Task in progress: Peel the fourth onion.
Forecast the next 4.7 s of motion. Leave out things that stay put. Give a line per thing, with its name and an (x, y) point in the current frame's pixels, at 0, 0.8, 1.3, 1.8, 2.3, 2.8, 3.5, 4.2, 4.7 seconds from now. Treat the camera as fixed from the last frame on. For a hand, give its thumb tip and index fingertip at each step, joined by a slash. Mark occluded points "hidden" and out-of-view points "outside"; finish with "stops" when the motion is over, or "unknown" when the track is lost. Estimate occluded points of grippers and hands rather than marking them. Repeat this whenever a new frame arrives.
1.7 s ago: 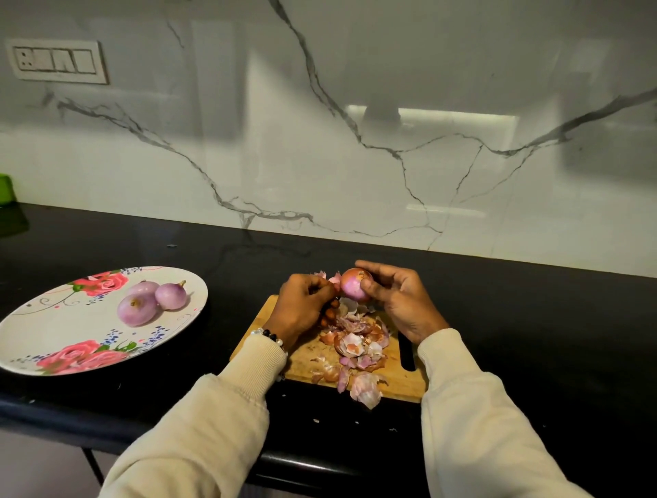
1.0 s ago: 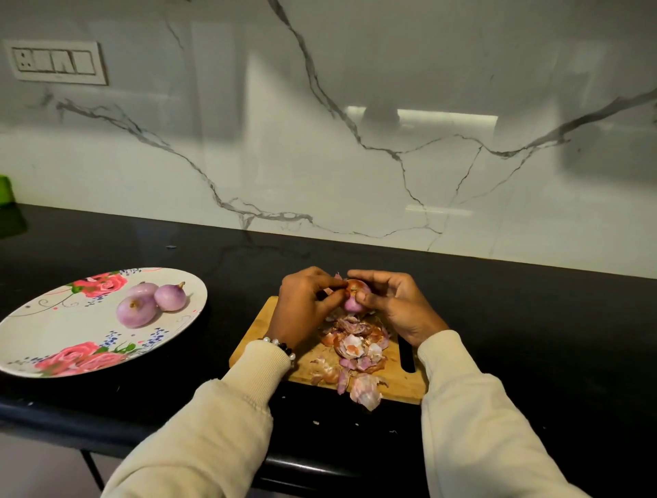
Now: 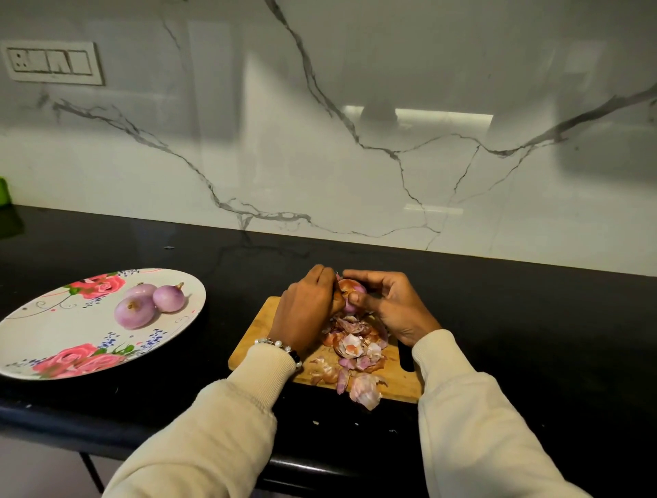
left hand: (346, 290)/(333, 281) (334, 273)/(335, 272) (331, 286)/(338, 276) (343, 300)/(344, 287) (335, 298)/(342, 286) (324, 277)/(330, 275) (341, 284)/(345, 276) (343, 293)/(335, 280) (333, 283)/(329, 280)

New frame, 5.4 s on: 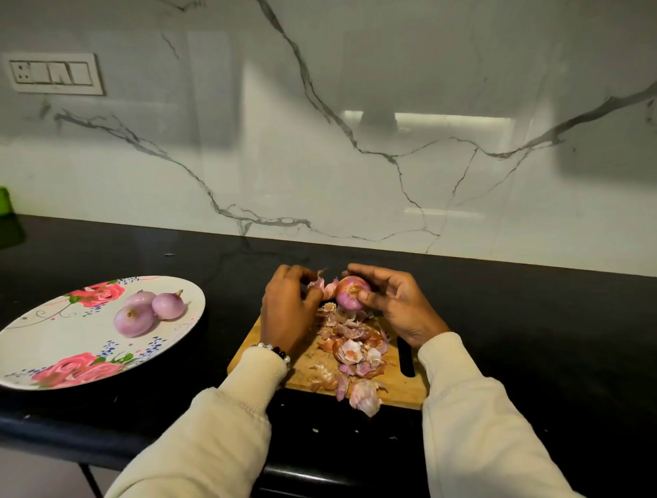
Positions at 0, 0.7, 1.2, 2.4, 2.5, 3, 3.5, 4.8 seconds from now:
small red onion: (352, 293) (353, 299) (351, 301) (350, 296) (349, 295) (351, 297) (352, 304) (350, 308)
left hand: (318, 281)/(313, 275) (340, 292)/(339, 282) (338, 297)/(341, 290) (323, 280)/(328, 286) (316, 279)/(324, 285) (335, 283)/(338, 274) (338, 294)/(341, 286) (338, 302)/(341, 296)
right hand: (357, 296)/(349, 268) (354, 301)/(347, 274) (351, 303)/(344, 276) (355, 297)/(349, 270) (356, 296)/(349, 270) (356, 299)/(349, 273) (351, 304)/(343, 277) (351, 307)/(339, 280)

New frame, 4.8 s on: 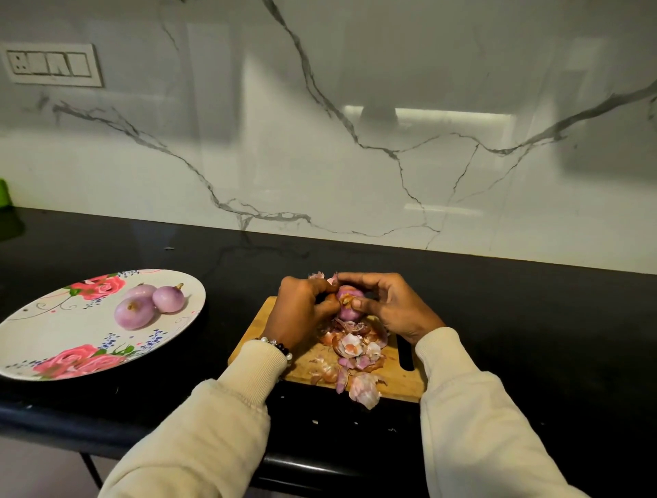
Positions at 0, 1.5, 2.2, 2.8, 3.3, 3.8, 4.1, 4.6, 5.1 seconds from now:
small red onion: (350, 303) (353, 286) (356, 284) (354, 289) (354, 286) (353, 288) (351, 289) (360, 280) (359, 284)
left hand: (338, 296)/(341, 291) (338, 282)/(344, 277) (335, 280)/(338, 272) (336, 287)/(343, 290) (334, 289)/(342, 291) (340, 290)/(346, 293) (333, 294)/(340, 290) (326, 280)/(335, 279) (351, 287)/(350, 292)
right hand: (351, 302)/(339, 275) (358, 289)/(351, 258) (352, 290)/(355, 263) (350, 296)/(352, 270) (352, 294)/(352, 270) (349, 298)/(349, 270) (348, 297)/(348, 270) (365, 277)/(357, 268) (359, 277)/(352, 273)

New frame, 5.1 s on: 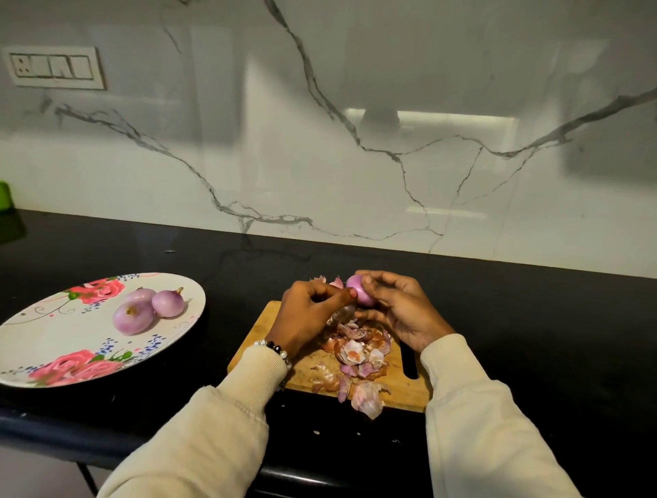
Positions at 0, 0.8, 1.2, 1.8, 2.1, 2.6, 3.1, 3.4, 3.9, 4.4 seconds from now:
left hand: (353, 292)/(352, 298) (347, 301)/(351, 302) (335, 295)/(339, 299) (347, 292)/(347, 291) (352, 302)/(350, 297) (331, 296)/(336, 299) (328, 282)/(336, 279) (342, 289)/(345, 278) (341, 299)/(344, 287) (344, 301)/(347, 287)
right hand: (362, 282)/(354, 277) (350, 289)/(353, 271) (362, 279)/(355, 272) (372, 271)/(362, 275) (359, 283)/(354, 278) (366, 273)/(355, 278) (358, 287)/(353, 270) (355, 298)/(348, 272) (353, 304)/(345, 275) (351, 308)/(343, 278)

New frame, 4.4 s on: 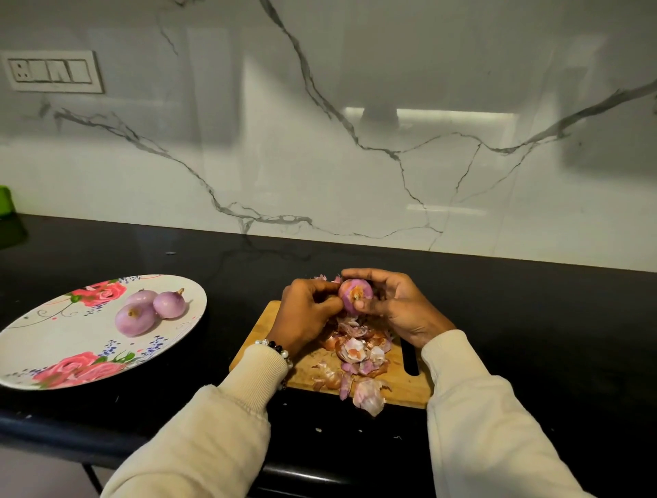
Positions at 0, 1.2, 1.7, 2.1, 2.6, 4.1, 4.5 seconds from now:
left hand: (344, 299)/(347, 285) (322, 296)/(338, 290) (344, 295)/(347, 291) (337, 296)/(344, 286) (336, 278)/(337, 278) (340, 295)/(342, 283) (330, 291)/(339, 280)

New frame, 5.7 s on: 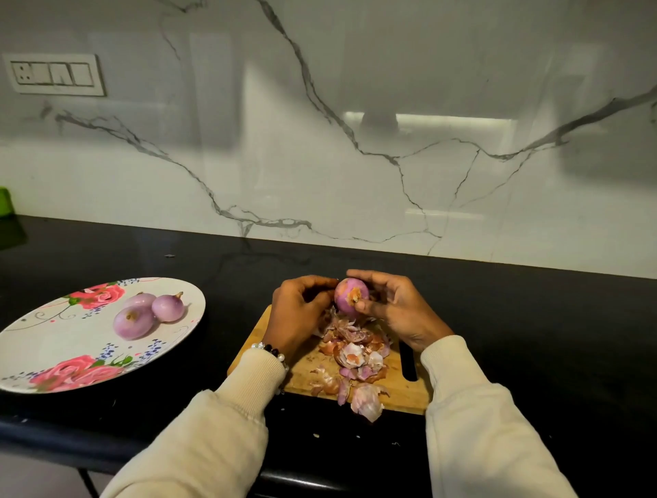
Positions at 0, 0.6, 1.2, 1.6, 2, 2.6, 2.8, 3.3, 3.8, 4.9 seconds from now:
left hand: (327, 294)/(336, 282) (336, 297)/(340, 295) (329, 295)/(329, 293) (317, 288)/(314, 292) (315, 287)/(312, 286) (340, 296)/(338, 283) (339, 299)/(339, 288) (334, 297)/(335, 289) (317, 286)/(316, 287) (333, 291)/(336, 285)

